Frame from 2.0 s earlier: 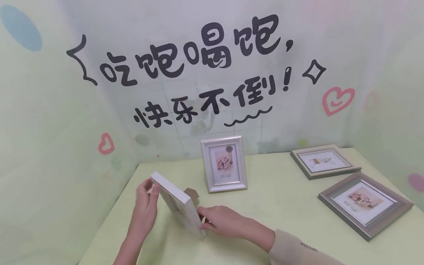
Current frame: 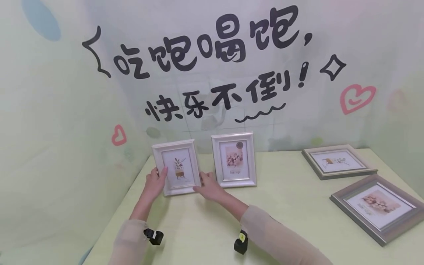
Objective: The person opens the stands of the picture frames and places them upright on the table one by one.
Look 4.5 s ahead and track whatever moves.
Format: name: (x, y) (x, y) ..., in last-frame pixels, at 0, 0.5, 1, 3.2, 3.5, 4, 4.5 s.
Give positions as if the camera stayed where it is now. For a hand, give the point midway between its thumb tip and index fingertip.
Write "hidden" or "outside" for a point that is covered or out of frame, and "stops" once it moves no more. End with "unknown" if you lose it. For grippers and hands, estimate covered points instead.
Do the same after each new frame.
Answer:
gray-brown picture frame with pink flower print: (380, 206) (380, 206) (380, 206) (353, 199) (333, 178) (317, 174) (307, 175)
left hand: (156, 166) (153, 168) (185, 164) (315, 200) (298, 182) (281, 181) (272, 177)
right hand: (192, 179) (196, 182) (221, 183) (371, 203) (351, 189) (335, 184) (322, 184)

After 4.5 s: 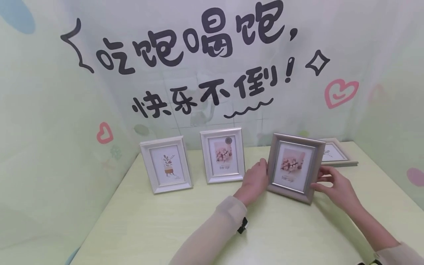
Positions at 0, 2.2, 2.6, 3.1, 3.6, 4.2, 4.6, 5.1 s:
gray-brown picture frame with pink flower print: (293, 169) (280, 178) (279, 178) (279, 179) (283, 179) (286, 175) (290, 168) (281, 153)
left hand: (261, 172) (279, 175) (278, 176) (278, 176) (283, 176) (264, 159) (264, 167) (261, 160)

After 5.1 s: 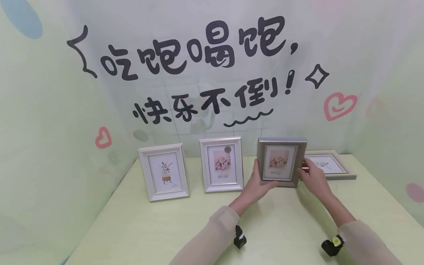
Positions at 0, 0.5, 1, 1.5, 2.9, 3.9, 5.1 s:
gray-brown picture frame with pink flower print: (280, 162) (276, 161) (276, 168) (279, 173) stops
champagne picture frame with gray sides and potted plant print: (325, 163) (325, 163) (325, 163) (325, 163) (325, 163) (332, 170) hidden
left hand: (260, 169) (258, 172) (259, 183) (259, 184) (258, 180) (339, 183) unknown
right hand: (293, 165) (289, 161) (291, 167) (293, 174) (298, 175) (327, 187) unknown

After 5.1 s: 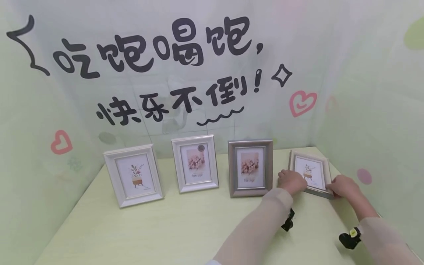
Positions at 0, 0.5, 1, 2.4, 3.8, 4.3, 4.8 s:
champagne picture frame with gray sides and potted plant print: hidden (316, 176) (331, 163) (212, 192) (211, 210) (209, 211) (208, 211)

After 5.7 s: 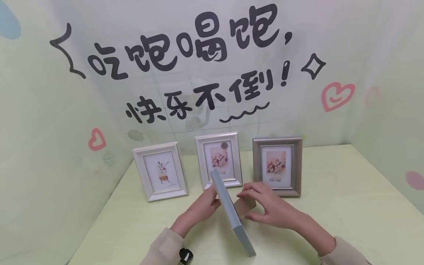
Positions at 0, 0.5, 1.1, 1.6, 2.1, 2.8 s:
champagne picture frame with gray sides and potted plant print: (232, 211) (233, 212) (250, 200) (278, 173) (359, 150) hidden
left hand: (218, 194) (219, 196) (220, 195) (237, 182) (297, 181) unknown
right hand: (237, 207) (253, 226) (266, 210) (300, 182) (366, 152) unknown

